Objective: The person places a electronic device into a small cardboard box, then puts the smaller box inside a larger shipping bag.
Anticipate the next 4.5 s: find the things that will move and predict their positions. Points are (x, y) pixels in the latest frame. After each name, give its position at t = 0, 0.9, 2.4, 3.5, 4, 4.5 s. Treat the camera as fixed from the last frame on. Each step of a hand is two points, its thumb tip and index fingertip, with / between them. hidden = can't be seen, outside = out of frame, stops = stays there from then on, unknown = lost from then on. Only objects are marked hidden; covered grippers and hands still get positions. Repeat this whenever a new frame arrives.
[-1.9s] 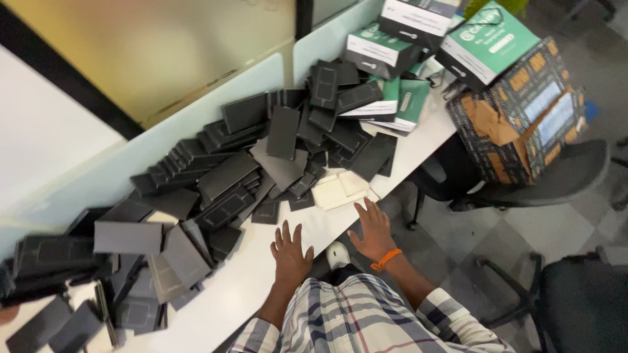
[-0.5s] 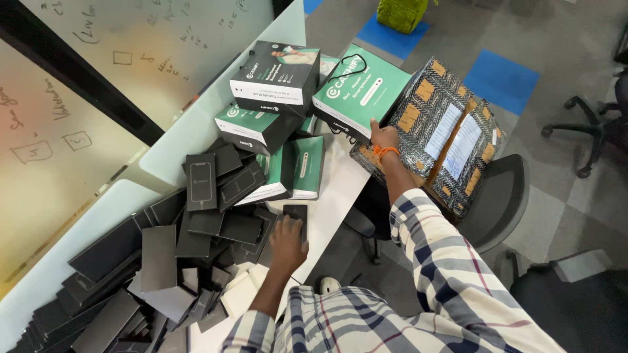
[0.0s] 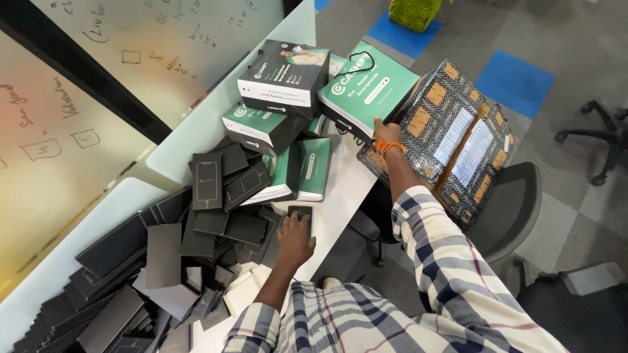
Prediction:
green paper bag: (367, 88) (360, 106) outside outside outside outside
left hand: (314, 240)/(305, 215) (305, 265)/(297, 242) (290, 291)/(260, 268) outside outside outside
right hand: (376, 116)/(376, 132) (364, 111)/(367, 102) (313, 284)/(311, 281) outside outside outside

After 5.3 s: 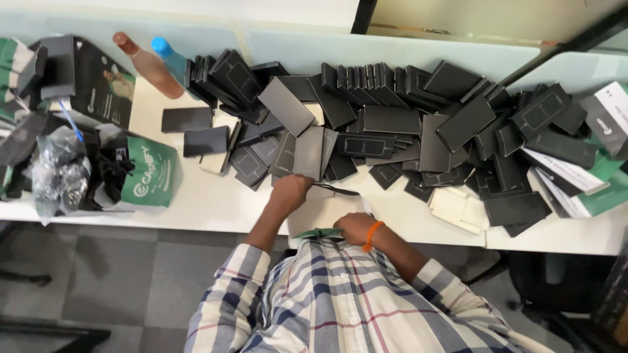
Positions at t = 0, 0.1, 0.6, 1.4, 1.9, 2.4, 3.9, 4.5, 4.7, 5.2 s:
green paper bag: (326, 212) (329, 211) (322, 221) (322, 216) (320, 218) (324, 220) (318, 210) (328, 210) (339, 210) (350, 206)
left hand: (307, 186)/(311, 184) (311, 187)/(312, 184) (311, 222)/(315, 215) (304, 217)/(305, 205) (296, 216)/(282, 196) (301, 212)/(300, 203) (311, 231)/(308, 223) (295, 216)/(286, 189) (301, 221)/(298, 191) (313, 219)/(312, 194)
right hand: (344, 235)/(340, 235) (343, 233)/(339, 233) (333, 229)/(330, 210) (335, 218)/(337, 211) (344, 226)/(349, 218) (328, 245)/(326, 231) (345, 212)/(353, 198) (367, 213)/(369, 212) (379, 212)/(380, 210) (398, 203)/(401, 202)

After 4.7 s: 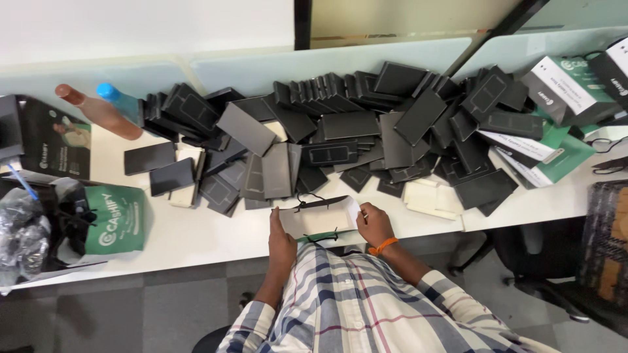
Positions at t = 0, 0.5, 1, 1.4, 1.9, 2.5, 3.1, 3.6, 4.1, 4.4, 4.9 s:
green paper bag: (319, 219) (329, 213) (336, 211) (341, 206) (334, 223) (334, 223) (334, 223) (318, 219) (352, 210) stops
flat black box: (420, 118) (420, 118) (420, 118) (423, 111) (396, 155) (388, 210) (330, 214) (335, 202) (320, 204) (310, 212) (314, 213)
left hand: (284, 236)/(275, 207) (296, 232)/(290, 207) (305, 223)/(300, 209) (314, 214)/(308, 202) (381, 200)/(353, 178) (392, 227)/(350, 186) (323, 241)/(302, 198) (307, 224)/(304, 208) (320, 231)/(300, 200) stops
right hand: (358, 213)/(359, 211) (375, 202)/(378, 200) (415, 139)/(423, 141) (410, 126)/(413, 130) (393, 183)/(391, 177) (371, 225)/(363, 210) (347, 229)/(352, 192) (361, 214)/(366, 188) (346, 217)/(349, 196) (333, 225)/(331, 204) (319, 223)/(327, 217)

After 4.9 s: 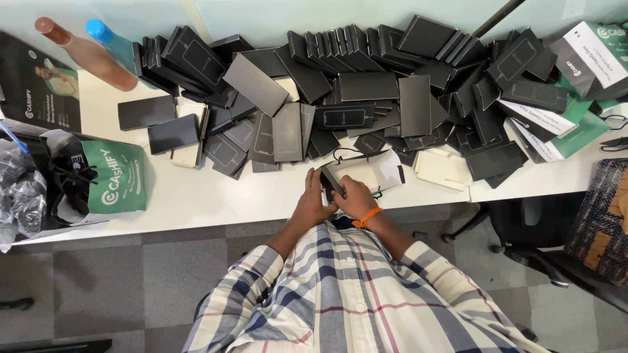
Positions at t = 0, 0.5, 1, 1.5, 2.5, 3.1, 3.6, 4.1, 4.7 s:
green paper bag: (367, 176) (368, 183) (367, 183) (368, 183) (371, 183) (358, 185) (358, 188) (355, 187) (359, 193)
flat black box: (287, 131) (287, 131) (287, 131) (287, 131) (287, 131) (287, 131) (289, 130) (284, 144) (328, 159)
left hand: (336, 199)/(318, 167) (332, 208)/(320, 172) (331, 206)/(319, 169) (332, 209)/(318, 170) (333, 210)/(321, 170) (291, 168)/(283, 164) (281, 157)/(275, 156) (285, 174)/(289, 176) (309, 182)/(307, 175)
right hand: (333, 193)/(341, 187) (331, 197)/(336, 188) (326, 192)/(330, 170) (331, 198)/(322, 171) (339, 204)/(329, 170) (361, 175)/(362, 171) (383, 192)/(384, 190) (360, 186)/(361, 184) (359, 184)/(364, 166)

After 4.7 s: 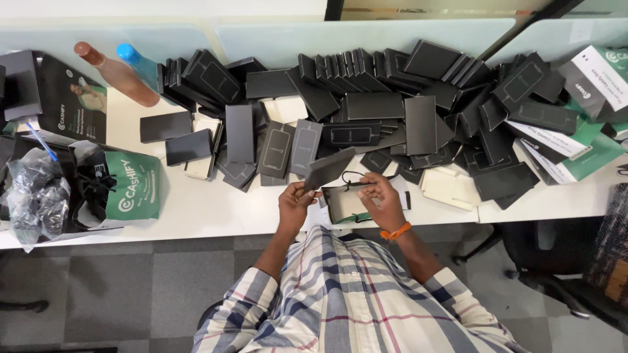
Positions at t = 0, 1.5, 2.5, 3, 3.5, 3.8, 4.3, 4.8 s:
green paper bag: (359, 203) (371, 212) (371, 212) (354, 204) (353, 201) (354, 201) (358, 200) (360, 198)
flat black box: (329, 169) (379, 177) (373, 189) (369, 198) (361, 192) (357, 194) (346, 197) (337, 197)
left hand: (311, 192)/(310, 184) (337, 195)/(330, 170) (332, 191)/(334, 179) (340, 219)/(334, 204) (342, 224)/(339, 216) (343, 226)/(339, 218) (341, 225)/(339, 216) (323, 206)/(308, 196)
right hand: (360, 194)/(365, 176) (393, 200)/(407, 143) (379, 215)/(396, 159) (368, 222)/(375, 164) (359, 213)/(363, 158) (359, 218)/(357, 162) (345, 220)/(338, 172) (335, 221)/(334, 174)

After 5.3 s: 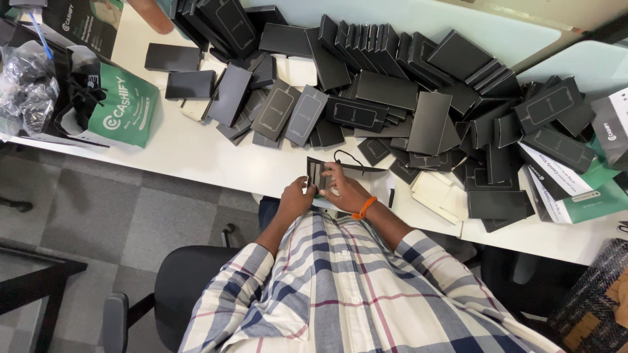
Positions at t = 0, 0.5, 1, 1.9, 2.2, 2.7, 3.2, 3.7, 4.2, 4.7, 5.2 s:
green paper bag: (350, 186) (346, 183) (339, 171) (336, 175) (354, 191) stops
flat black box: (276, 110) (276, 110) (273, 108) (295, 117) (319, 137) (346, 153) (360, 158) (372, 160) (377, 157) (375, 180) (377, 188)
left hand: (313, 186)/(305, 177) (296, 167)/(292, 169) (268, 135)/(259, 136) (280, 147)/(284, 147) (290, 153)/(293, 143) (304, 161)/(298, 148) (323, 176)/(318, 156) (341, 196)/(312, 139) (343, 197)/(316, 141) (330, 185)/(341, 163) (338, 216)/(355, 187)
right hand: (322, 194)/(328, 162) (325, 196)/(327, 181) (326, 197)/(331, 187) (336, 190)/(340, 178) (370, 160)/(378, 138) (376, 165)/(384, 145) (397, 164)/(390, 142) (401, 169)/(408, 145) (403, 169)/(414, 141) (404, 170)/(414, 151) (393, 173)/(400, 160)

